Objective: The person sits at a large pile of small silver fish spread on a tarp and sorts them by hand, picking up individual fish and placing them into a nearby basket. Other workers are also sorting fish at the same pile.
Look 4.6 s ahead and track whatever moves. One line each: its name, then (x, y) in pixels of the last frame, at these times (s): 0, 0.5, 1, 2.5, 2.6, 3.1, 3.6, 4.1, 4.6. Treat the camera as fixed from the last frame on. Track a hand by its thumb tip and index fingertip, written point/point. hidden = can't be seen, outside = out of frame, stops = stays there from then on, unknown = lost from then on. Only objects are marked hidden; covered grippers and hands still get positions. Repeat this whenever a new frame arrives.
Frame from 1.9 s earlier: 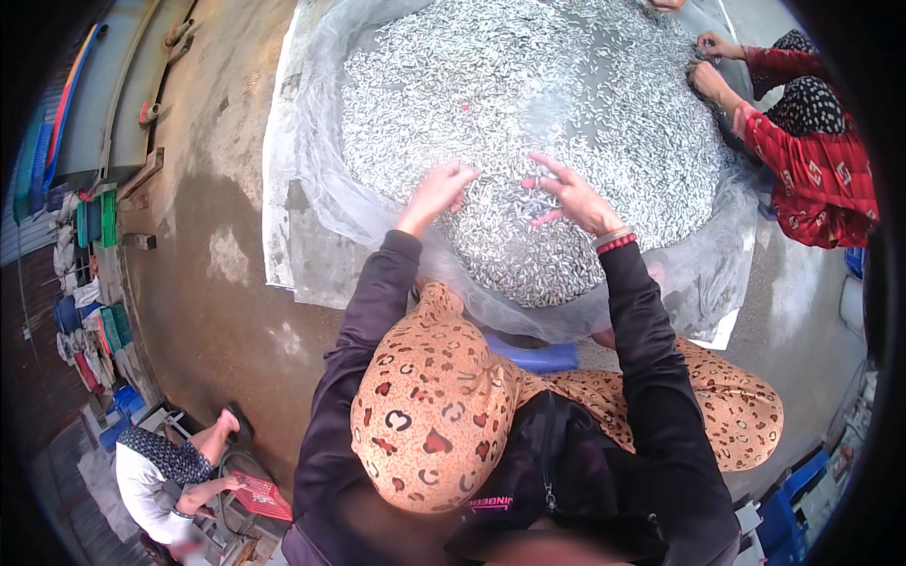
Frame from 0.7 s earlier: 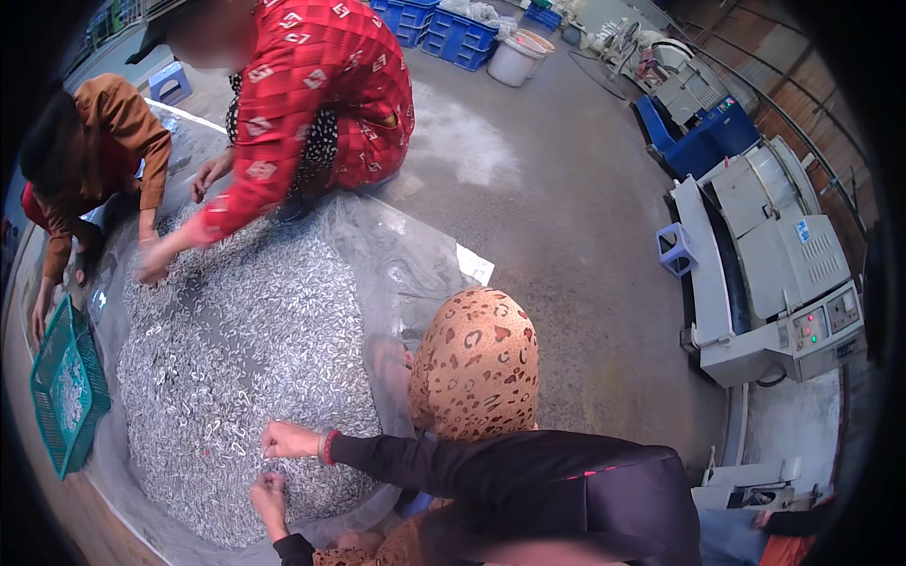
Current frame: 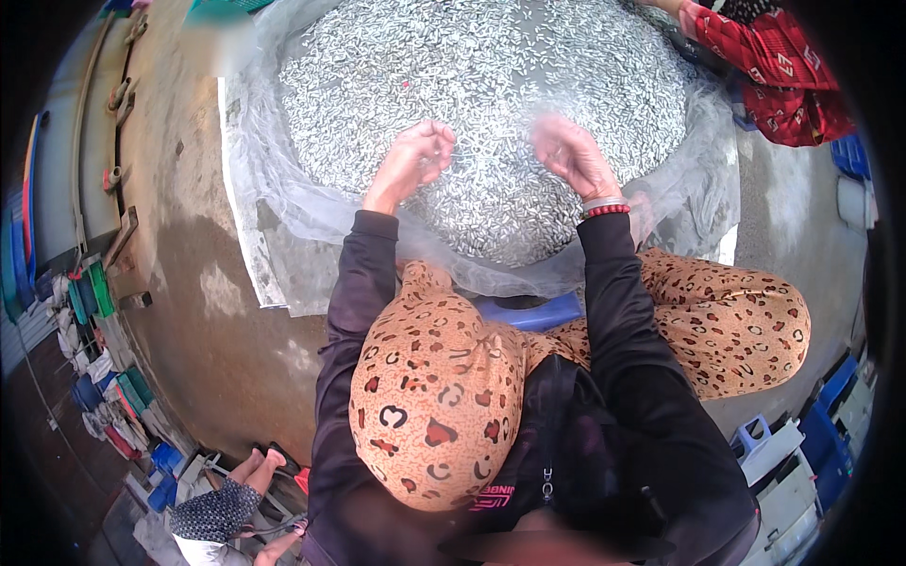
handful of small silver pieces: (432, 153) (455, 166) (460, 161) (420, 154) (430, 160) (446, 144) (423, 152) (408, 164) (450, 161)
small bunch of silver pieces: hidden hidden hidden (520, 153) (549, 157) (536, 167) (558, 151) (512, 149) (520, 143)
left hand: (436, 146)/(447, 141) (461, 169)/(454, 163) (487, 158)/(487, 156) (418, 128)/(417, 140) (431, 140)/(430, 144) (465, 137)/(459, 143) (440, 157)/(435, 153) (411, 149)/(425, 145) (466, 164)/(453, 161)
right hand: (550, 128)/(544, 133) (509, 139)/(505, 134) (501, 133)/(506, 129) (528, 129)/(522, 135) (547, 135)/(543, 140) (518, 167)/(528, 176) (550, 131)/(544, 134) (495, 150)/(497, 147) (497, 143)/(511, 146)

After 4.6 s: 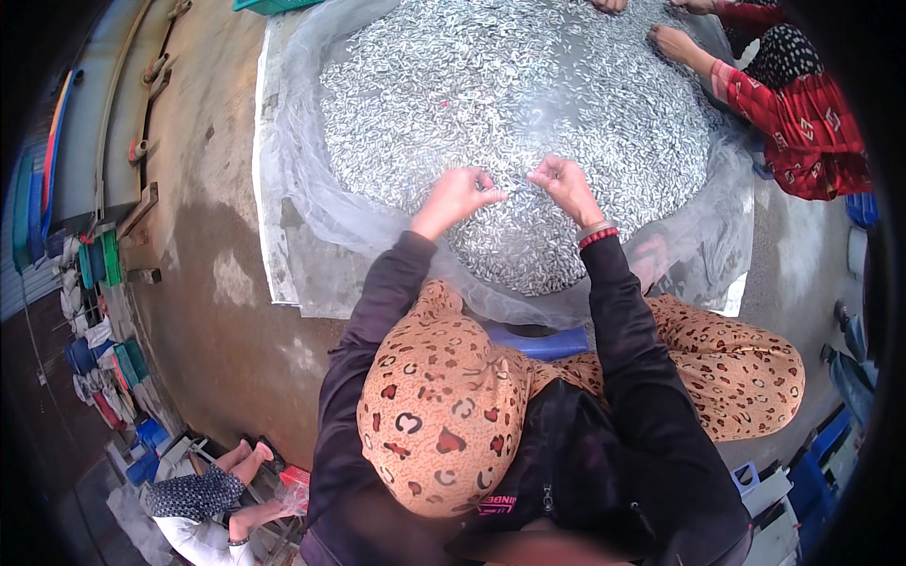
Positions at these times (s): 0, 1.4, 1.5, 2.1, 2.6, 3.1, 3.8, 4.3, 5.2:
handful of small silver pieces: (480, 185) (468, 178) (464, 187) (471, 175) (449, 175) (478, 162) (473, 185) outside hidden
small bunch of silver pieces: (549, 175) (544, 178) (541, 182) (552, 182) (573, 179) (525, 179) hidden hidden hidden
left hand: (496, 190)/(483, 186) (479, 163)/(471, 184) (460, 159)/(454, 179) (483, 176)/(477, 166) (450, 156)/(456, 161) (487, 169)/(480, 163) (484, 160)/(506, 158) outside (489, 168)/(500, 146)
right hand: (528, 173)/(540, 178) (539, 179)/(536, 172) (535, 175)/(536, 170) (548, 182)/(546, 181) (585, 154)/(574, 171) (518, 184)/(521, 174) (487, 190)/(478, 170) (539, 108)/(537, 91) (521, 178)/(506, 156)

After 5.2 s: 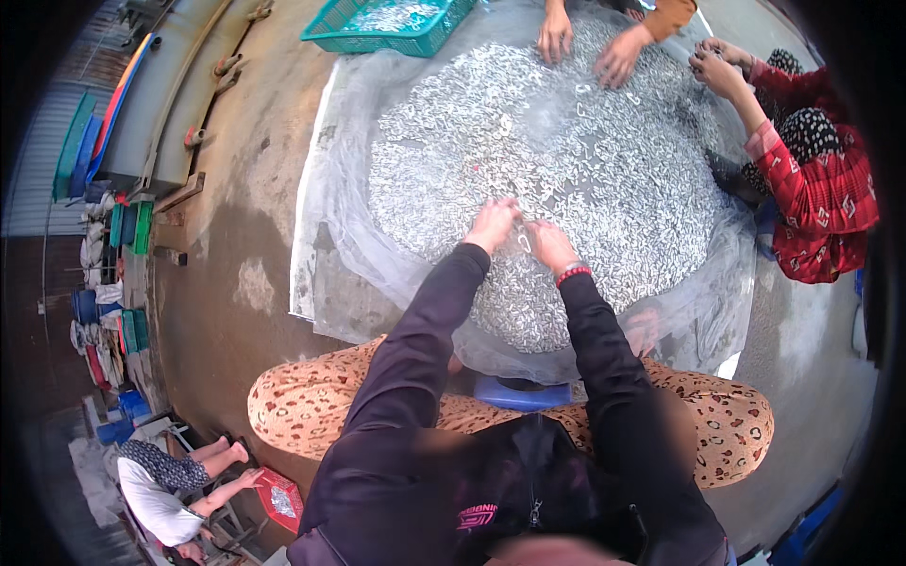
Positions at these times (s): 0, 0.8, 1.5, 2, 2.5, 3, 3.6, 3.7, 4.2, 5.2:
small curved silver piece: hidden hidden hidden hidden hidden (543, 236) (541, 237) (540, 233) (546, 237) (566, 242)
left hand: (507, 232)/(520, 213) (523, 245)/(505, 207) (519, 253)/(508, 242) (519, 248)/(504, 236) (529, 235)/(523, 242) (541, 218)/(540, 220) (535, 231)/(535, 229) (529, 220)/(526, 223) (537, 227)/(533, 212) (557, 246)/(549, 244)
right hand: (534, 244)/(524, 224) (565, 242)/(563, 235) (613, 258)/(607, 239) (542, 262)/(554, 253) (564, 250)/(561, 262) (554, 236)/(548, 227) (565, 226)/(561, 229) (563, 225)/(558, 227) (567, 241)/(560, 226) (571, 230)/(570, 231)

